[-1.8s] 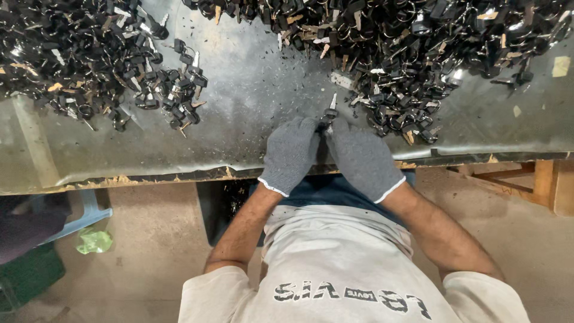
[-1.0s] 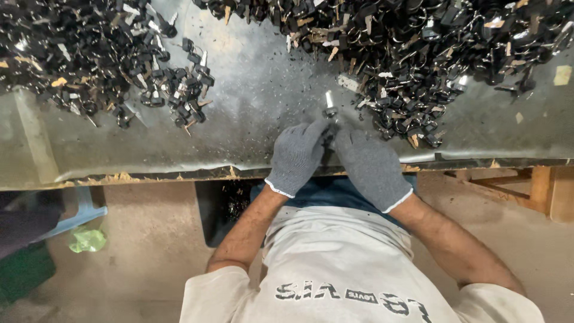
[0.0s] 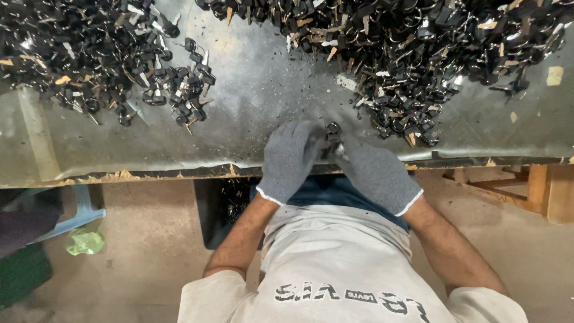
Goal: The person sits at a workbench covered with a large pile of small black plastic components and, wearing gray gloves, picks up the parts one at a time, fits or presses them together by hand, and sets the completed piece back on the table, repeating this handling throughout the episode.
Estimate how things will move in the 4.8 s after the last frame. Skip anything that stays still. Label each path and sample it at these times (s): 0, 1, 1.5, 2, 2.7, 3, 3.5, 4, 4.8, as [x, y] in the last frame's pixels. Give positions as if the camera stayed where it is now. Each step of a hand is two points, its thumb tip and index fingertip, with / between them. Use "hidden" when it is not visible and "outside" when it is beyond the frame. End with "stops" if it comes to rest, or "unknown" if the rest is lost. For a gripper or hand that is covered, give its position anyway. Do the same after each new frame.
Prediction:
small metal hand tool: [340, 149] hidden hidden [340, 134] [334, 130] [345, 141] [338, 136] [332, 131] [347, 143]
black-headed keys on a ring: [331, 134] [333, 125] [332, 114] [333, 122] [330, 119] [339, 129] [336, 132] [283, 126] [190, 115]
left hand: [317, 142]/[314, 125] [320, 142]/[322, 131] [317, 137]/[321, 121] [319, 141]/[321, 130] [318, 140]/[320, 116] [324, 142]/[319, 137] [325, 146]/[321, 144] [334, 51]/[338, 23] [329, 136]/[332, 123]
right hand: [339, 159]/[344, 136] [341, 141]/[349, 136] [346, 133]/[349, 126] [339, 146]/[347, 128] [326, 145]/[332, 132] [347, 155]/[355, 131] [354, 143]/[357, 131] [336, 146]/[346, 130] [345, 157]/[358, 124]

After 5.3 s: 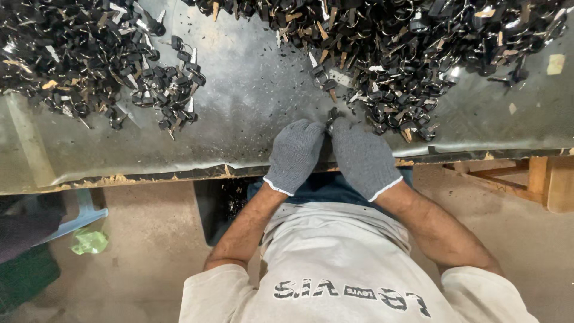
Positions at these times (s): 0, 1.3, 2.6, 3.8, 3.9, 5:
black-headed keys on a ring: [331, 119] [333, 114] [328, 116] [328, 127] [328, 127] [195, 118]
black-headed keys on a ring: [323, 78] [323, 78] [323, 78] [323, 78] [323, 78] [318, 114]
left hand: [320, 137]/[320, 131] [320, 134]/[322, 122] [315, 139]/[322, 121] [321, 150]/[318, 149] [321, 152]/[319, 150] [317, 133]/[306, 115]

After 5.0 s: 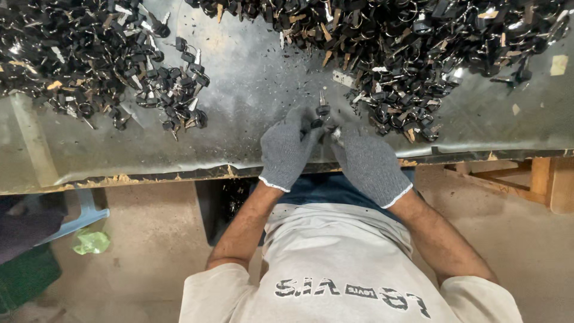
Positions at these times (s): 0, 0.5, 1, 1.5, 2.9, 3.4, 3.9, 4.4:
small metal hand tool: [336, 133] [333, 130] [330, 127] [328, 127] [330, 134] [336, 138] [342, 141] [352, 129]
black-headed keys on a ring: [321, 115] [325, 116] [326, 114] [324, 116] [332, 119] [332, 129] [329, 123] [327, 115]
left hand: [319, 134]/[308, 116] [315, 138]/[317, 125] [317, 132]/[316, 123] [315, 132]/[313, 124] [317, 138]/[322, 117] [320, 143]/[317, 142] [325, 146]/[313, 148] [323, 128]/[319, 117]
right hand: [336, 146]/[346, 128] [342, 138]/[345, 133] [336, 137]/[342, 127] [329, 138]/[337, 128] [326, 148]/[336, 136] [347, 146]/[351, 136] [341, 150]/[349, 137] [349, 140]/[359, 127]

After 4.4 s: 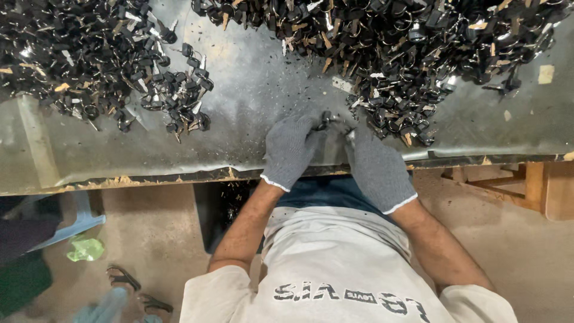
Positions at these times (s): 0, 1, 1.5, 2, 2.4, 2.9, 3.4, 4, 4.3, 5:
small metal hand tool: [351, 135] [334, 131] [335, 138] [337, 145] [332, 142] [324, 136] [333, 140] [337, 138] hidden hidden
black-headed keys on a ring: [326, 120] [325, 123] [325, 123] [327, 136] [327, 134] [206, 119] stops
left hand: [323, 133]/[318, 122] [320, 142]/[321, 130] [313, 147]/[323, 127] [318, 146]/[311, 144] [319, 148]/[316, 145] [317, 74]/[327, 52] [328, 130]/[322, 120] [314, 141]/[312, 128] [314, 141]/[316, 132] [315, 137]/[318, 127]
right hand: [348, 145]/[357, 132] [331, 146]/[336, 131] [334, 147]/[338, 137] [338, 156]/[346, 145] [340, 150]/[345, 127] [331, 147]/[339, 134] [335, 154]/[345, 148] [336, 145]/[348, 132] [333, 145]/[339, 140] [340, 138]/[341, 127]

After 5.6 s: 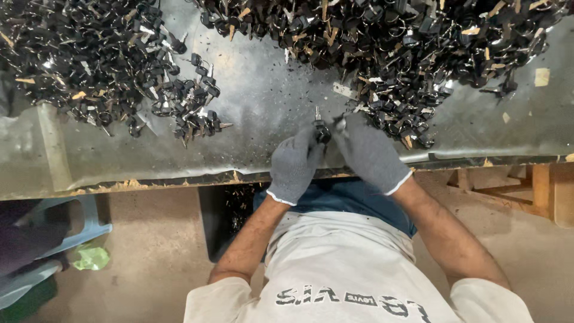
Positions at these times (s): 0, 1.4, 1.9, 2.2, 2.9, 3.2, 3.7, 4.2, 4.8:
small metal hand tool: [340, 126] [335, 138] [334, 137] [334, 137] [335, 136] [336, 139] [337, 144] stops
black-headed keys on a ring: [320, 132] [328, 134] [327, 133] [333, 130] [327, 125] [330, 124] [332, 126] [332, 140] [335, 137]
left hand: [317, 146]/[313, 129] [321, 141]/[321, 132] [322, 144]/[320, 135] [322, 145]/[324, 134] [318, 138]/[318, 133] [320, 143]/[324, 131] [321, 146]/[328, 132] [322, 147]/[318, 142] [325, 150]/[322, 146]
right hand: [340, 136]/[353, 131] [332, 150]/[340, 139] [340, 148]/[348, 138] [341, 145]/[347, 141] [334, 145]/[340, 118] [342, 143]/[342, 131] [343, 150]/[344, 138] [340, 156]/[344, 139] [352, 146]/[358, 135]

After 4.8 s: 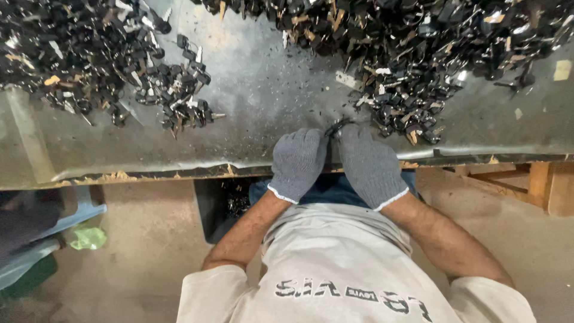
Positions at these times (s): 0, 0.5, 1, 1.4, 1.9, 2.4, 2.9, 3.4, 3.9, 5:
small metal hand tool: [337, 135] [337, 131] [336, 152] [334, 135] hidden hidden hidden [340, 138] [326, 140] [323, 161]
black-headed keys on a ring: [335, 128] [271, 119] [200, 113] stops
black-headed keys on a ring: hidden hidden hidden [325, 116] [329, 119] [329, 121] [330, 120] [330, 127] [324, 129] hidden
left hand: [323, 141]/[320, 137] [283, 116]/[279, 120] [347, 117]/[345, 105] [320, 131]/[316, 119] [316, 139]/[319, 127] [317, 138]/[322, 125] [319, 142]/[326, 124] [315, 139]/[313, 131] [318, 145]/[314, 145] [325, 131]/[320, 112]
right hand: [352, 136]/[358, 125] [337, 142]/[346, 119] [339, 161]/[342, 142] [333, 146]/[337, 121] [341, 139]/[347, 134] [341, 136]/[347, 120] [339, 147]/[342, 134] [339, 148]/[344, 126] [328, 155]/[334, 146] [327, 175]/[335, 158]

